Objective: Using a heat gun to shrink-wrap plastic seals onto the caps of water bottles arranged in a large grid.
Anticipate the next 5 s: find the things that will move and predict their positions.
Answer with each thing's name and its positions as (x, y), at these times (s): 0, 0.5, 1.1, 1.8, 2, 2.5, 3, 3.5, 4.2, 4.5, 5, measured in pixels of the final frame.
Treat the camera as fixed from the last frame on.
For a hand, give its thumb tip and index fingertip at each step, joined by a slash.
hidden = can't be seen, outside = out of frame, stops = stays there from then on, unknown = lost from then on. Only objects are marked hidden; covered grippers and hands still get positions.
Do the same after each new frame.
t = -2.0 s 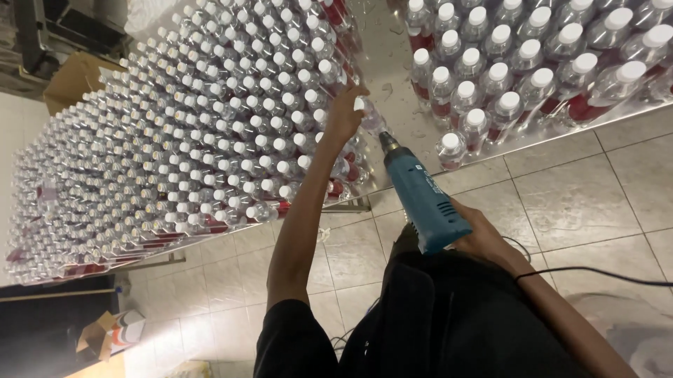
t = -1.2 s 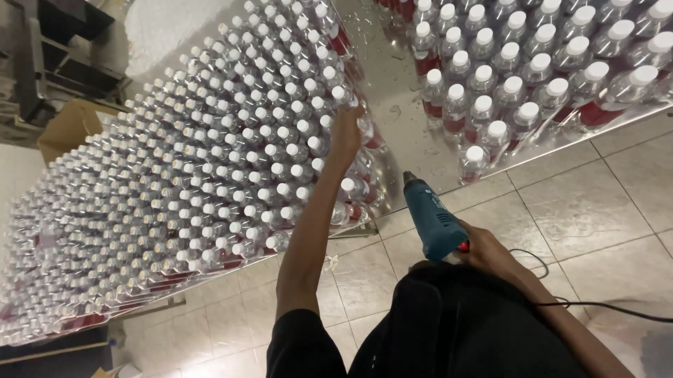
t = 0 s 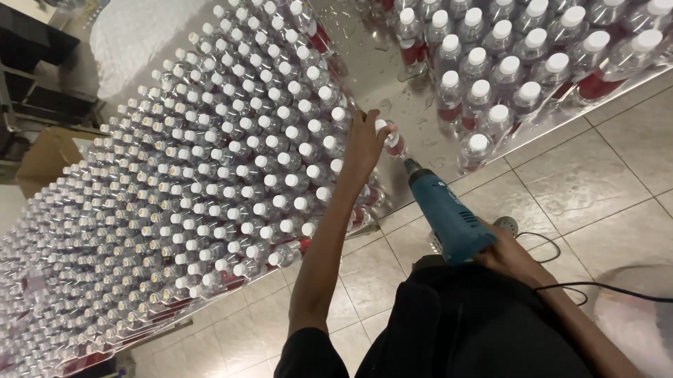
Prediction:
teal heat gun: (448, 215) (451, 217) (449, 216) (455, 221) (460, 223) (456, 226) (459, 211) (463, 212) (464, 218) (465, 220) (463, 224)
white-capped water bottle: (390, 138) (389, 140) (385, 144) (371, 137) (359, 135) stops
white-capped water bottle: (449, 98) (449, 98) (449, 98) (449, 98) (449, 98) (426, 106) (397, 134) (397, 135) (396, 139) (396, 145) (378, 154)
left hand: (394, 122)/(378, 115) (389, 127)/(375, 124) (376, 141)/(371, 127) (362, 139)/(367, 127) (408, 109)/(412, 88) (401, 108)/(414, 96) (397, 125)/(390, 109) (395, 123)/(382, 115) (390, 131)/(387, 126) (386, 149)/(391, 138) (369, 175)/(373, 145)
right hand: (465, 258)/(462, 233) (476, 258)/(469, 210) (475, 248)/(466, 219) (482, 256)/(470, 225) (485, 255)/(480, 225) (485, 261)/(476, 216) (472, 250)/(470, 211) (489, 255)/(478, 213) (492, 259)/(480, 229) (490, 253)/(481, 220) (495, 254)/(485, 233)

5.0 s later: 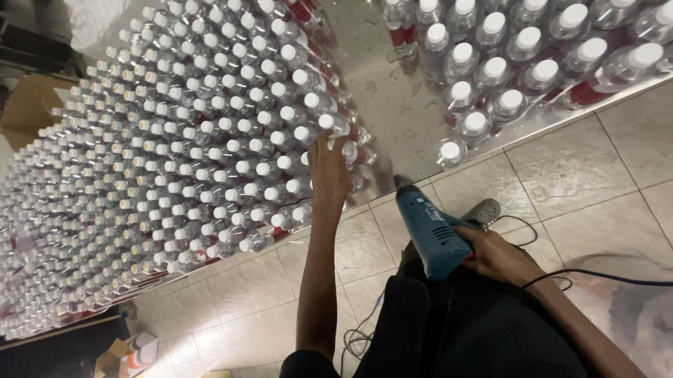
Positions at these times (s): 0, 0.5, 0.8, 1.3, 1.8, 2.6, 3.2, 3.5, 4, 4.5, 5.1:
teal heat gun: (431, 230) (459, 243) (490, 236) (484, 222) (477, 218) (475, 234) (474, 225) (487, 233) (508, 232) (492, 214) (496, 215)
white-capped water bottle: (450, 155) (432, 153) (396, 150) (395, 150) (391, 152) (390, 156) (363, 175) (360, 175) stops
white-capped water bottle: (473, 128) (473, 128) (473, 128) (473, 128) (473, 128) (473, 128) (473, 128) (473, 128) (450, 138) (408, 147) (406, 147)
left hand: (343, 171)/(348, 141) (420, 156)/(421, 138) (380, 149)/(382, 135) (377, 147)/(382, 132) (384, 141)/(380, 131) (392, 136)/(382, 126) (345, 186)/(351, 160) (370, 169)/(366, 146) (435, 137)/(436, 122) (409, 132)/(385, 123) (400, 134)/(391, 128)
right hand: (456, 263)/(451, 241) (496, 271)/(483, 249) (528, 269)/(505, 236) (521, 256)/(503, 223) (510, 253)/(492, 214) (504, 284)/(487, 235) (503, 268)/(493, 221) (524, 267)/(511, 241) (544, 271)/(524, 241) (529, 249)/(511, 217) (528, 255)/(510, 213)

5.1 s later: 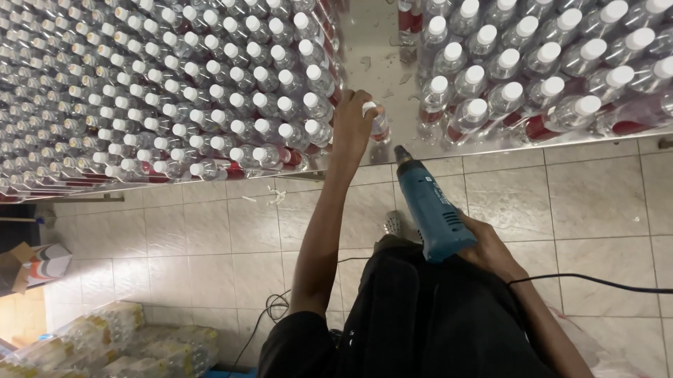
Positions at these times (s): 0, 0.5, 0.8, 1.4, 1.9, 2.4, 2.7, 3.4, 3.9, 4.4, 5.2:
teal heat gun: (432, 208) (427, 210) (430, 202) (412, 173) (395, 130) (384, 105) (387, 92) (377, 86) (381, 77) (376, 70) (372, 77)
white-capped water bottle: (377, 122) (374, 120) (374, 121) (364, 13) outside stops
left hand: (376, 108)/(371, 100) (376, 113)/(367, 100) (364, 120)/(371, 101) outside outside outside outside outside outside outside outside
right hand: (446, 248)/(444, 210) (443, 252)/(441, 211) (446, 241)/(441, 203) (423, 210)/(421, 179) (388, 168)/(396, 154) (375, 135)/(388, 117) (379, 123)/(393, 103) (374, 122)/(389, 97) (378, 113)/(388, 90) (379, 103)/(381, 92) (370, 113)/(382, 84)

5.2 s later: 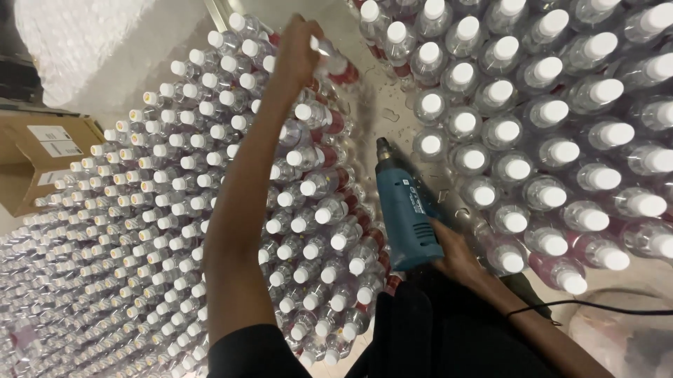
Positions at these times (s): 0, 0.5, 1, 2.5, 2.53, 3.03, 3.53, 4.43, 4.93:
white-capped water bottle: hidden hidden hidden (292, 20) (290, 21) (272, 16) stops
white-capped water bottle: hidden hidden hidden hidden hidden hidden outside (349, 89) (341, 91)
right hand: (421, 252)/(421, 217) (425, 253)/(419, 215) (427, 252)/(427, 218) (418, 257)/(416, 227) (417, 257)/(416, 227) (425, 262)/(422, 222) (431, 265)/(425, 221) (420, 243)/(415, 207) (416, 243)/(414, 216)

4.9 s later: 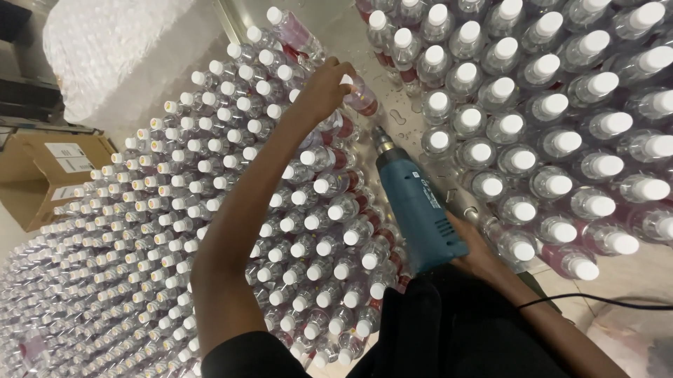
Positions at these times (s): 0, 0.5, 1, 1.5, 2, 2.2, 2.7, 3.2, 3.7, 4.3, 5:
teal heat gun: (419, 207) (414, 203) (412, 208) (425, 216) (429, 212) (430, 223) (429, 222) (422, 212) (425, 221) (431, 234) (441, 233)
white-capped water bottle: (359, 96) (344, 72) (309, 56) (309, 56) (309, 56) (309, 56) (309, 56) (309, 56) (309, 56) (309, 56) hidden
white-capped water bottle: (381, 35) (381, 35) (381, 35) (377, 85) (376, 112) (374, 113) (374, 118) (372, 109) (334, 77) (327, 77) (319, 77)
white-capped water bottle: (406, 54) (406, 54) (406, 54) (406, 54) (406, 54) (406, 54) (406, 54) (406, 54) (406, 54) (400, 75) (382, 129)
left hand: (351, 86)/(356, 79) (330, 63)/(334, 57) (357, 34)/outside (371, 72)/(374, 70) (359, 122)/(377, 98) (375, 95)/(365, 94) (366, 107)/(372, 94) (363, 105)/(366, 92) (313, 73)/(316, 50) (384, 75)/(390, 72) (385, 115)/(382, 107)
right hand: (434, 242)/(430, 215) (431, 241)/(429, 222) (428, 248)/(426, 223) (438, 255)/(439, 222) (436, 260)/(444, 219) (445, 265)/(443, 229) (447, 261)/(442, 228) (442, 258)/(441, 223) (441, 263)/(439, 237) (448, 273)/(445, 250) (455, 278)/(463, 237)

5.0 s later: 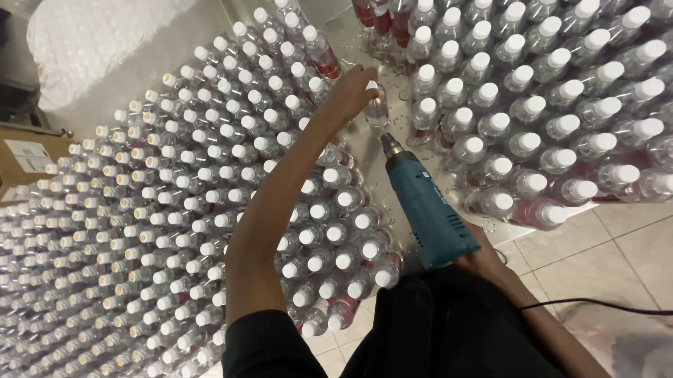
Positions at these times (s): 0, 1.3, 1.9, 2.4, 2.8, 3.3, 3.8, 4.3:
teal heat gun: (427, 207) (426, 207) (450, 235) (459, 231) (457, 230) (466, 232) (463, 240) (455, 248)
white-capped water bottle: (375, 106) (337, 77) (333, 72) (333, 72) (333, 72) hidden hidden hidden
white-capped water bottle: (424, 119) (424, 119) (420, 124) (413, 139) (407, 143) (408, 149) (403, 152) (351, 125)
left hand: (379, 91)/(376, 85) (310, 65)/(324, 59) (408, 122)/(427, 102) (405, 136)/(420, 123) (406, 136)/(402, 123) (403, 142)/(406, 132) (402, 148)/(402, 125) (342, 111)/(352, 100)
right hand: (441, 249)/(447, 210) (435, 245)/(438, 217) (469, 283)/(469, 241) (473, 281)/(475, 254) (485, 270)/(475, 239) (496, 272)/(482, 239) (488, 279)/(477, 243) (469, 291)/(468, 261)

